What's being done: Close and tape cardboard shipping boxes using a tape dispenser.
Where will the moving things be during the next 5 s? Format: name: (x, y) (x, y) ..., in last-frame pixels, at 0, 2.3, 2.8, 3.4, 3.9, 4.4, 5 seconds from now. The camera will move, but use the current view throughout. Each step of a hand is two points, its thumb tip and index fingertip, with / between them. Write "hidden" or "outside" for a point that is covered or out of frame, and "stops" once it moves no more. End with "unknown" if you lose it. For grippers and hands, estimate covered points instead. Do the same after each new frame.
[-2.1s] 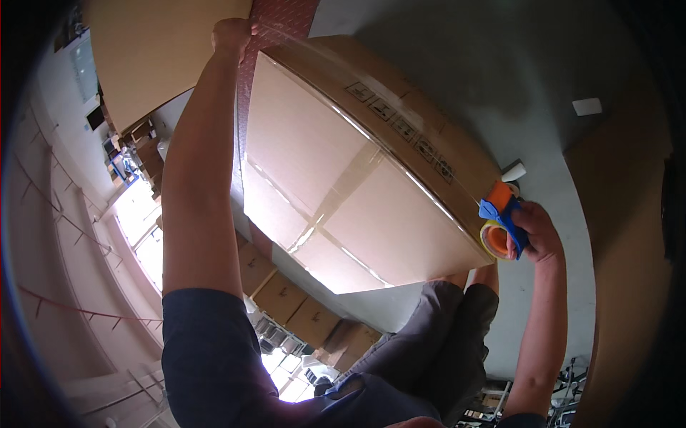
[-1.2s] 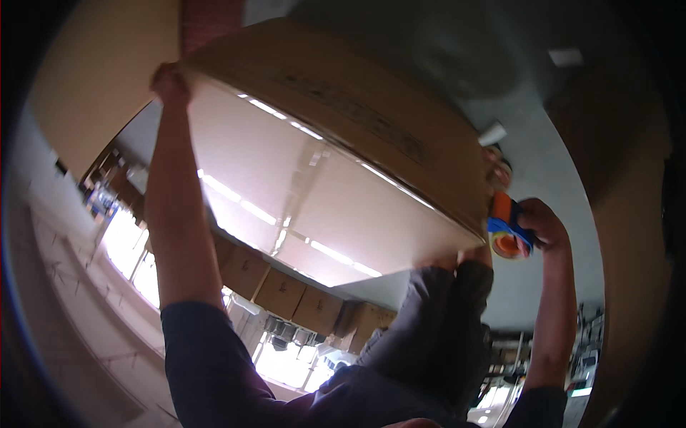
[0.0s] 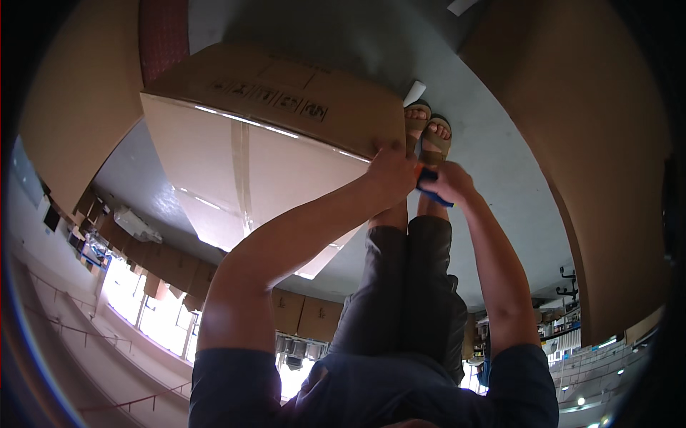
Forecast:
blue and orange tape dispenser: (429, 182) (428, 219) (431, 182) (464, 219) (493, 264) (554, 251) (523, 236)
left hand: (401, 180)/(401, 169) (154, 87)/(161, 83) (142, 82)/(140, 86) (408, 174)/(408, 148) (328, 155)/(329, 151) (291, 216)/(283, 212) (113, 3)/(127, 7)
right hand: (424, 184)/(438, 177) (419, 237)/(432, 220) (421, 197)/(437, 191) (451, 224)/(467, 227) (494, 260)/(507, 255) (597, 243)/(580, 219) (566, 212)/(558, 209)

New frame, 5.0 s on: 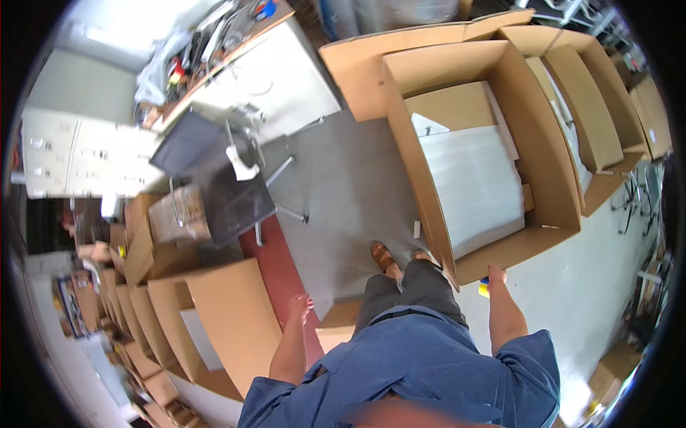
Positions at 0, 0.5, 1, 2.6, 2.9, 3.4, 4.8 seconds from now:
blue and orange tape dispenser: (486, 286) (490, 282) (492, 278) (475, 306) (491, 305) (477, 308) (485, 264)
large cardboard box with foam-covered contents: (477, 166) (477, 166) (469, 158) (441, 167) (439, 172) (433, 178) (444, 168)
left hand: (309, 293)/(311, 295) (327, 226)/(327, 227) (395, 137)/(396, 121) (366, 63)/(364, 61) (359, 75)/(356, 72) (346, 91)/(341, 88) (468, 138)/(488, 126)
right hand: (488, 261)/(492, 261) (483, 270)/(491, 270) (488, 262)/(494, 266) (467, 291)/(461, 300) (484, 294)/(480, 304) (467, 298)/(464, 305) (473, 243)/(485, 251)

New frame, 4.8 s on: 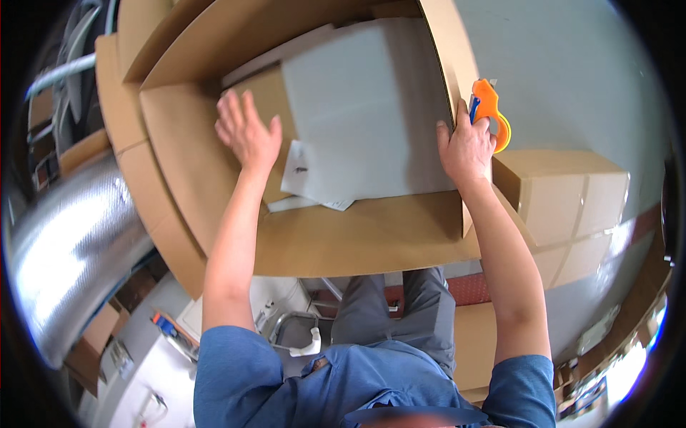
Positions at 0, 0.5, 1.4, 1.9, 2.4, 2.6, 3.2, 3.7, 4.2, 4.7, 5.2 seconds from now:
blue and orange tape dispenser: (488, 112) (446, 164) (445, 147) (425, 116) (532, 122) (516, 111) (504, 105) (507, 89) (512, 80) (511, 73) (519, 71)
large cardboard box with foam-covered contents: (327, 139) (325, 165) (362, 168) (350, 152) (347, 113) (354, 106) (372, 85) (376, 104) (357, 111) (356, 117) (345, 130)
left hand: (271, 118)/(246, 92) (224, 219)/(200, 217) (328, 187)/(321, 164) (339, 288)/(341, 279) (353, 159)/(357, 133) (351, 162)/(356, 138) outside (363, 117)/(347, 98) (338, 126)/(315, 104) (340, 128)/(314, 108) (234, 136)/(238, 145)
right hand: (447, 126)/(466, 104) (427, 193)/(432, 166) (432, 174)/(432, 154) (420, 140)/(424, 135) (503, 126)/(518, 116) (486, 103)/(500, 107) (488, 97)/(486, 108) (495, 88)/(496, 92) (495, 75)/(500, 76) (498, 69)/(504, 74) (509, 73)/(514, 76)

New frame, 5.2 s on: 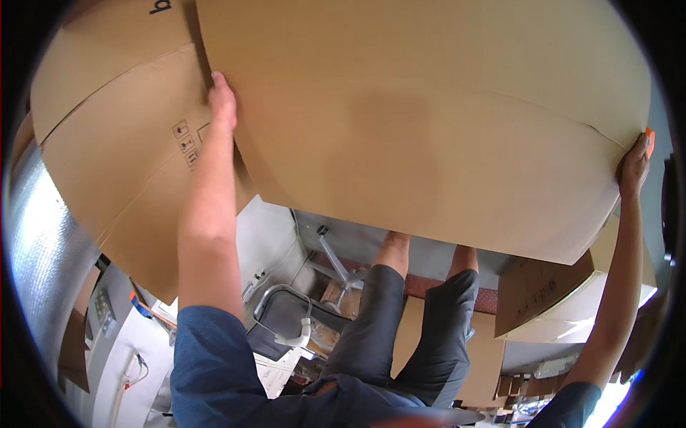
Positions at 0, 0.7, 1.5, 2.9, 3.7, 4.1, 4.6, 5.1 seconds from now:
blue and orange tape dispenser: (648, 141) hidden (354, 105) (355, 103) (387, 112) (602, 152) (641, 172) (634, 156)
large cardboard box with foam-covered contents: (413, 102) (433, 118) (433, 108) (429, 99) (446, 101) (463, 102) stops
left hand: (218, 70)/(228, 80) (242, 98)/(252, 111) (248, 91)/(244, 97) (249, 104)/(253, 107) (238, 88)/(249, 95) (316, 57)/(266, 63) (533, 77)/(481, 39) (519, 72)/(460, 34)

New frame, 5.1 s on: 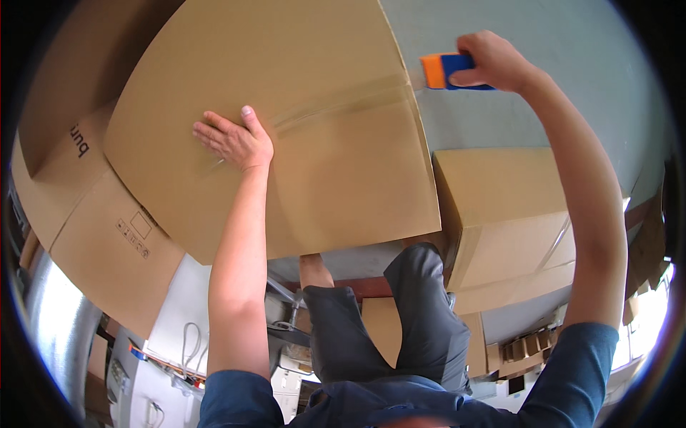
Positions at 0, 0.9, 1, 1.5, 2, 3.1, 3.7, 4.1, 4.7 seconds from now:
blue and orange tape dispenser: (452, 72) (496, 181) (494, 201) (416, 286) (416, 261) (434, 246) (426, 228) (421, 213) (419, 211)
left hand: (251, 104)/(204, 112) (237, 147)/(199, 148) (240, 150)/(201, 148) (396, 264)/(405, 259) (403, 229)/(402, 228) outside outside outside outside
right hand: (460, 77)/(469, 59) (491, 184)/(497, 188) (495, 204)/(494, 203) (414, 306)/(427, 286) (410, 285)/(424, 266) (433, 261)/(446, 257) (419, 235)/(432, 241) (423, 204)/(409, 221) (426, 206)/(415, 208)

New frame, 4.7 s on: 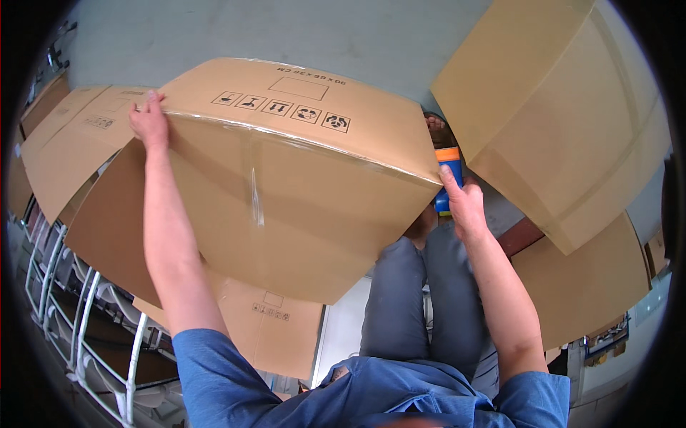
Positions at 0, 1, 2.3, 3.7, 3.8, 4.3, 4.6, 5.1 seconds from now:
blue and orange tape dispenser: (449, 174) (474, 222) (413, 188) (393, 125) (426, 138) (484, 176) (471, 209) (466, 211)
left hand: (150, 93)/(155, 94) (431, 161)/(425, 141) (361, 159)/(370, 155) (159, 106)/(158, 111) (166, 107)/(169, 111) (198, 112)/(192, 95) (257, 132)/(239, 93) (254, 116)/(258, 94)
right hand: (444, 169)/(450, 171) (486, 228)/(481, 222) (427, 205)/(435, 180) (398, 91)/(405, 112) (429, 109)/(436, 131) (497, 149)/(490, 173) (489, 191)/(480, 207) (487, 204)/(460, 201)

